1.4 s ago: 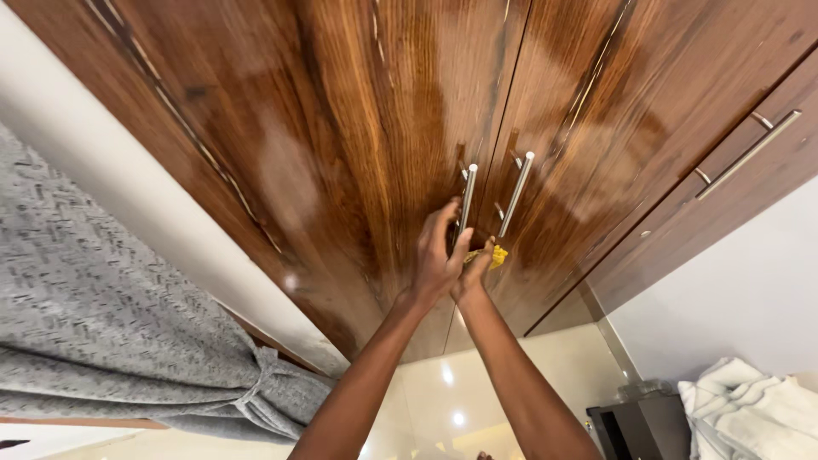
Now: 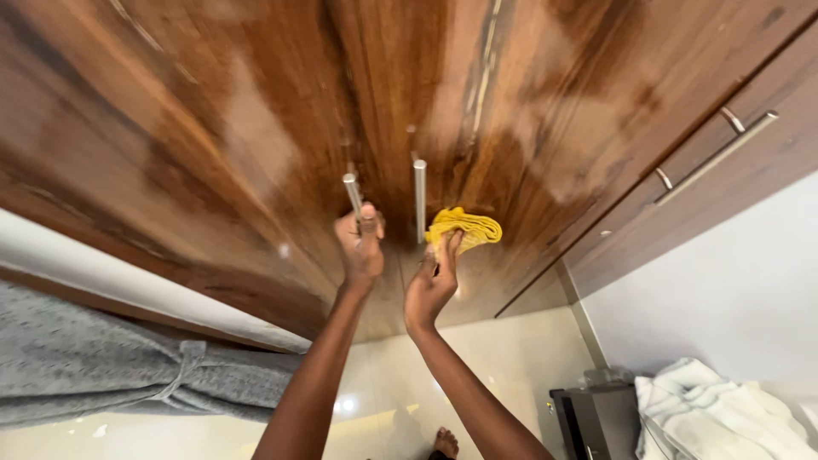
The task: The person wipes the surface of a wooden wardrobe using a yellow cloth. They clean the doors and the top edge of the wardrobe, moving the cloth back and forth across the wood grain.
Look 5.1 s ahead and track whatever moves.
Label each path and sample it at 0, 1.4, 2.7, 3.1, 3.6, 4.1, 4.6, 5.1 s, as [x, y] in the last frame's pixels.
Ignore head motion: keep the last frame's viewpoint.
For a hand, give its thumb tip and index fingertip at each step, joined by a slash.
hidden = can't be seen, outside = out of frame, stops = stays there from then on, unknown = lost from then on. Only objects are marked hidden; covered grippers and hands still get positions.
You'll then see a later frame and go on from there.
yellow cloth: [464, 230] [478, 149] [682, 62] [633, 106] [376, 157] [428, 159] [592, 138] [582, 102]
left hand: [367, 212]/[374, 237] [362, 209]/[370, 234] [360, 182]/[352, 152] [360, 189]/[345, 158] [320, 191]/[265, 169] [297, 179]/[240, 157] [290, 185]/[236, 158] [291, 189]/[239, 162]
right hand: [433, 249]/[448, 230] [446, 155]/[476, 149] [587, 86]/[660, 29] [568, 112]/[643, 71] [368, 203]/[326, 179] [428, 178]/[408, 143] [560, 173]/[582, 132] [521, 137]/[583, 78]

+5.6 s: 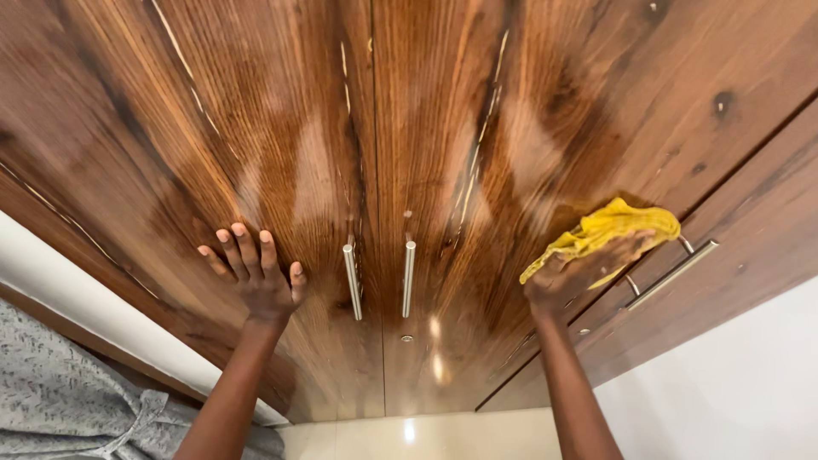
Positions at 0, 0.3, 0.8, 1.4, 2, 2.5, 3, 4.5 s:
yellow cloth: [603, 239] [486, 261] [574, 278] [461, 291] [525, 284] [500, 298] [518, 239] hidden
left hand: [293, 262]/[263, 232] [292, 263]/[264, 231] [291, 278]/[268, 249] [300, 283]/[284, 255] [295, 308]/[284, 287] [291, 333]/[270, 315] [224, 252]/[180, 211] unknown
right hand: [555, 250]/[625, 235] [435, 266]/[473, 254] [530, 282]/[581, 276] [426, 302]/[454, 285] [496, 284]/[530, 282] [472, 298]/[509, 286] [470, 248]/[508, 211] unknown

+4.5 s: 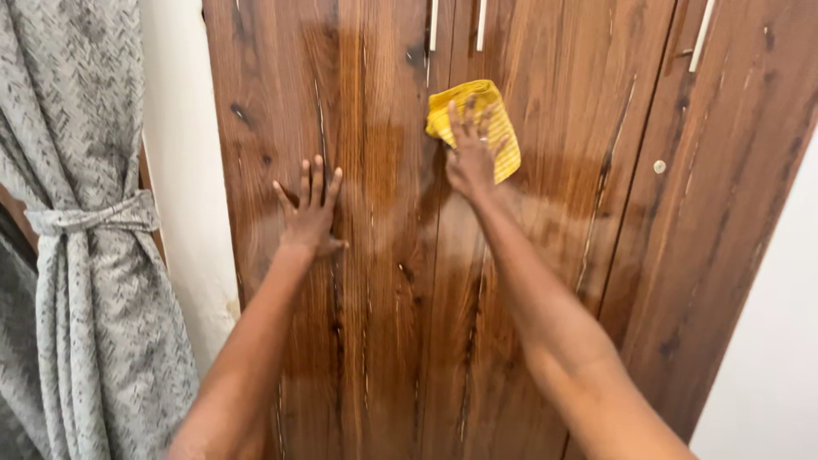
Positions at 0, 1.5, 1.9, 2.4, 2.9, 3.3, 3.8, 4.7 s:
yellow cloth: [474, 129] [528, 103] [586, 110] [596, 164] [438, 106] [341, 96] [270, 133] [427, 120]
left hand: [352, 248]/[337, 168] [351, 265]/[328, 175] [348, 272]/[322, 179] [349, 275]/[323, 181] [346, 272]/[324, 179] [346, 273]/[325, 185] [342, 265]/[323, 217] [216, 281]/[218, 183]
right hand: [454, 151]/[448, 104] [489, 119]/[515, 82] [548, 107]/[585, 76] [570, 159]/[604, 139] [402, 135]/[420, 87] [310, 124]/[310, 75] [243, 178]/[231, 129] [393, 155]/[399, 107]

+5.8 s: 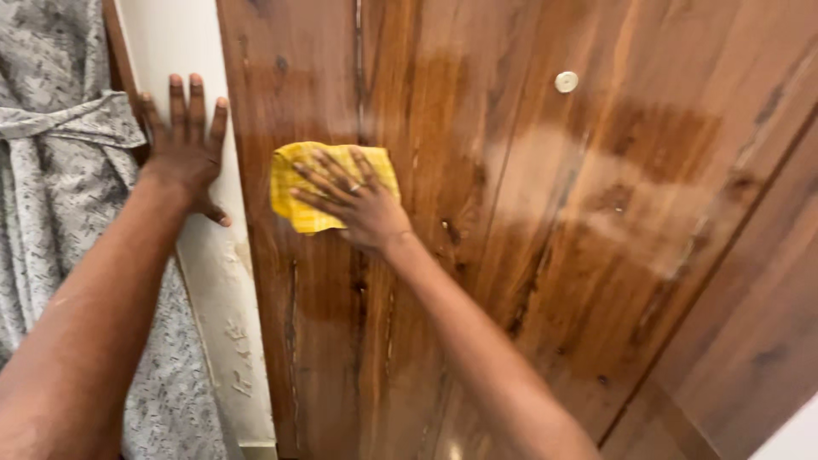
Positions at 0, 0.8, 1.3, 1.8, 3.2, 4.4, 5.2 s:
yellow cloth: [335, 187] [417, 106] [307, 211] [392, 253] [635, 83] [684, 214] [362, 222]
left hand: [227, 223]/[219, 96] [290, 147]/[343, 12] [292, 141]/[338, 15] [276, 146]/[332, 13] [298, 206]/[282, 90] [294, 213]/[288, 101] [277, 157]/[290, 100]
right hand: [334, 229]/[292, 183] [377, 168]/[383, 100] [291, 260]/[257, 211] [407, 299]/[359, 265] [583, 119]/[633, 61] [626, 209]/[693, 191] [339, 265]/[327, 215]

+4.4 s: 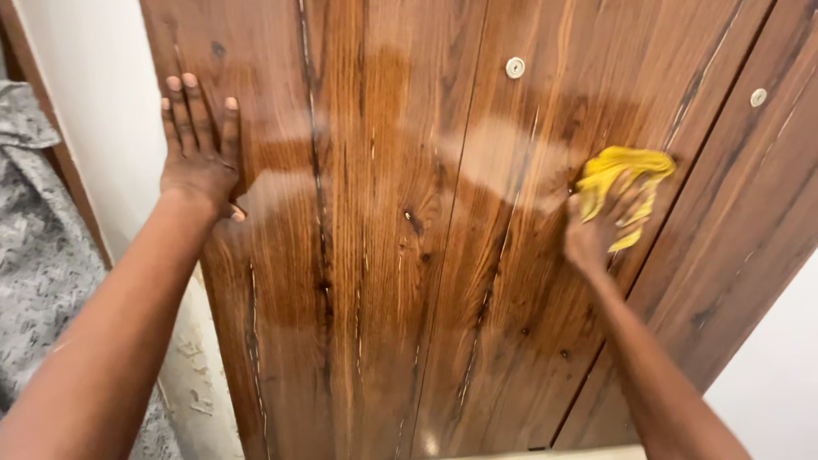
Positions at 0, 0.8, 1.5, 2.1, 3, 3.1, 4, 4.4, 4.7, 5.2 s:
yellow cloth: [622, 194] [318, 222] [336, 248] [557, 162] [521, 229] [483, 216] [250, 267] [307, 313] [437, 272] [621, 217]
left hand: [243, 217]/[227, 97] [219, 159]/[229, 96] [215, 153]/[224, 97] [211, 164]/[220, 97] [206, 159]/[226, 96] [204, 160]/[227, 97] [208, 164]/[224, 93] [203, 159]/[222, 96] [207, 155]/[223, 96] [211, 184]/[218, 98]
right hand: [572, 193]/[628, 173] [297, 269]/[280, 217] [340, 293]/[298, 249] [518, 192]/[544, 146] [476, 247]/[523, 212] [442, 243]/[478, 199] [253, 314]/[207, 270] [319, 346]/[276, 320] [439, 309]/[412, 275] [575, 222]/[623, 198]

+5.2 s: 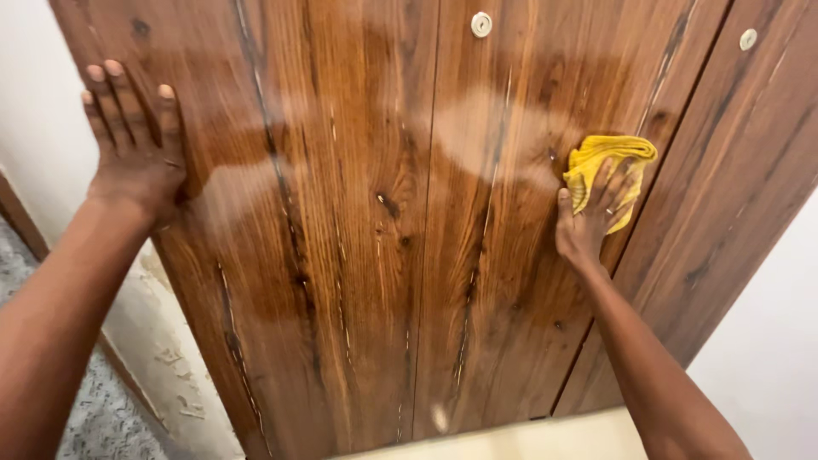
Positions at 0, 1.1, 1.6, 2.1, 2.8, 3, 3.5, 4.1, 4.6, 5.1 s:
yellow cloth: [608, 180] [313, 230] [251, 318] [430, 293] [278, 279] [272, 321] [412, 314] [346, 255] [315, 289] [241, 279]
left hand: [168, 180]/[160, 84] [168, 160]/[168, 79] [170, 217]/[165, 84] [174, 214]/[168, 93] [176, 221]/[201, 169] [172, 226]/[200, 170] [183, 235]/[196, 174] [395, 285]/[346, 247] [355, 306]/[316, 275] [292, 284]/[250, 259]
right hand: [561, 189]/[609, 160] [275, 261]/[291, 214] [261, 350]/[215, 326] [428, 326]/[400, 295] [278, 318]/[236, 278] [279, 354]/[232, 325] [414, 336]/[380, 316] [390, 287]/[359, 240] [416, 255]/[417, 218] [420, 261]/[423, 224]

